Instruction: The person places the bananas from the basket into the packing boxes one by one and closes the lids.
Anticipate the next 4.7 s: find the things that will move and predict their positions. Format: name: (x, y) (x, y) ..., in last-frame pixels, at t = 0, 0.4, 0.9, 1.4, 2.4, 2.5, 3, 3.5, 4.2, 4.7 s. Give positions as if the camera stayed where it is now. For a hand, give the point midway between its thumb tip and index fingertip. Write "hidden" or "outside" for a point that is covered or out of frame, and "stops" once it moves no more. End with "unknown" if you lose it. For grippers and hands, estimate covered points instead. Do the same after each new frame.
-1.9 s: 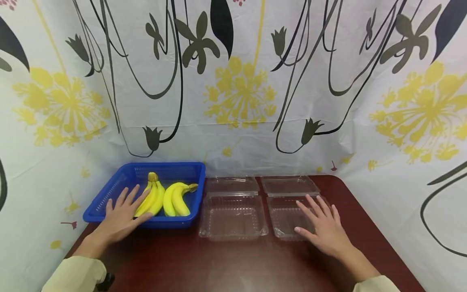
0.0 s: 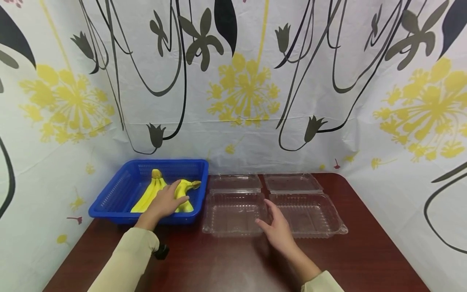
yellow banana bunch: (183, 193) (183, 193) (183, 191) (183, 189) (180, 178) (180, 177) (186, 171) (203, 169) (227, 184) (234, 193)
left hand: (188, 189) (187, 188) (189, 188) (187, 189) (184, 176) (184, 174) (192, 167) (210, 168) (231, 184) (237, 194)

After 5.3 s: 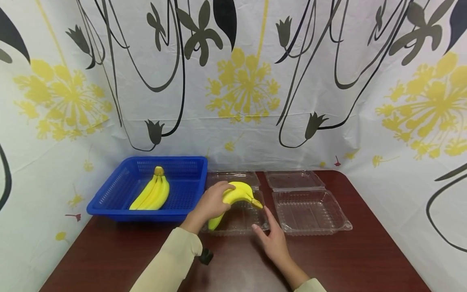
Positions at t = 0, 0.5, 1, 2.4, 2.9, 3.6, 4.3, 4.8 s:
yellow banana bunch: (234, 195) (236, 198) (236, 200) (236, 204) (238, 203) (239, 204) (235, 203) (233, 205)
left hand: (237, 197) (239, 199) (239, 199) (238, 201) (240, 200) (242, 206) (233, 205) (226, 207)

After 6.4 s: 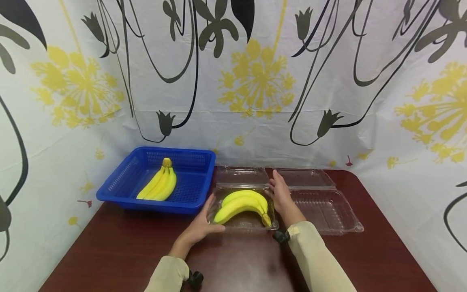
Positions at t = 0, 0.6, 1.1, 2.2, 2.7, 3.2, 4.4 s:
right hand: (279, 171) (284, 173) (282, 173) (285, 192) (278, 205) stops

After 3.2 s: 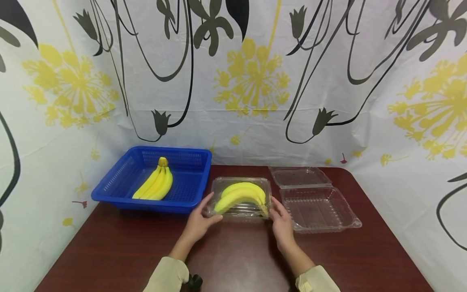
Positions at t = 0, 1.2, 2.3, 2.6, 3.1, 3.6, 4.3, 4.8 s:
yellow banana bunch: (242, 195) (243, 194) (243, 188) (241, 184) stops
clear plastic clamshell box: (240, 199) (242, 197) (242, 191) (240, 187) stops
left hand: (222, 205) (219, 202) (219, 197) (217, 195) (222, 195) (226, 193) (189, 182) (174, 179)
right hand: (275, 203) (276, 203) (276, 197) (275, 195) (273, 194) (269, 195) (305, 197) (327, 201)

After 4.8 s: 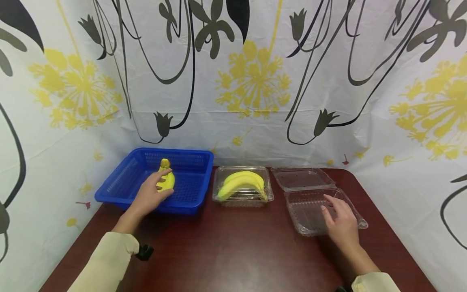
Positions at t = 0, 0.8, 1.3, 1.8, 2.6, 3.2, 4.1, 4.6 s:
yellow banana bunch: (165, 180) (163, 183) (164, 181) (163, 180) (161, 174) (164, 172) (186, 168) (205, 167)
clear plastic clamshell box: (318, 203) (316, 203) (315, 204) (307, 202) stops
left hand: (176, 180) (168, 183) (168, 187) (168, 190) (165, 182) (168, 178) (184, 166) (203, 165)
right hand: (328, 201) (348, 204) (355, 207) (345, 208) (341, 210) stops

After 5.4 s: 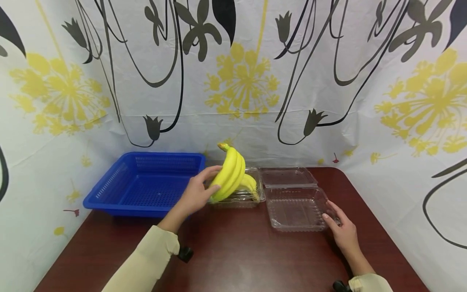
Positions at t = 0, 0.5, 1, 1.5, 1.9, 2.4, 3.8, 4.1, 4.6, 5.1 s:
yellow banana bunch: (230, 174) (250, 180) (267, 185) (281, 188) (291, 197) (301, 210) (302, 214) (299, 214) stops
left hand: (226, 176) (243, 183) (258, 189) (273, 192) (284, 198) (297, 207) (293, 206) (285, 207) (279, 211) (278, 212)

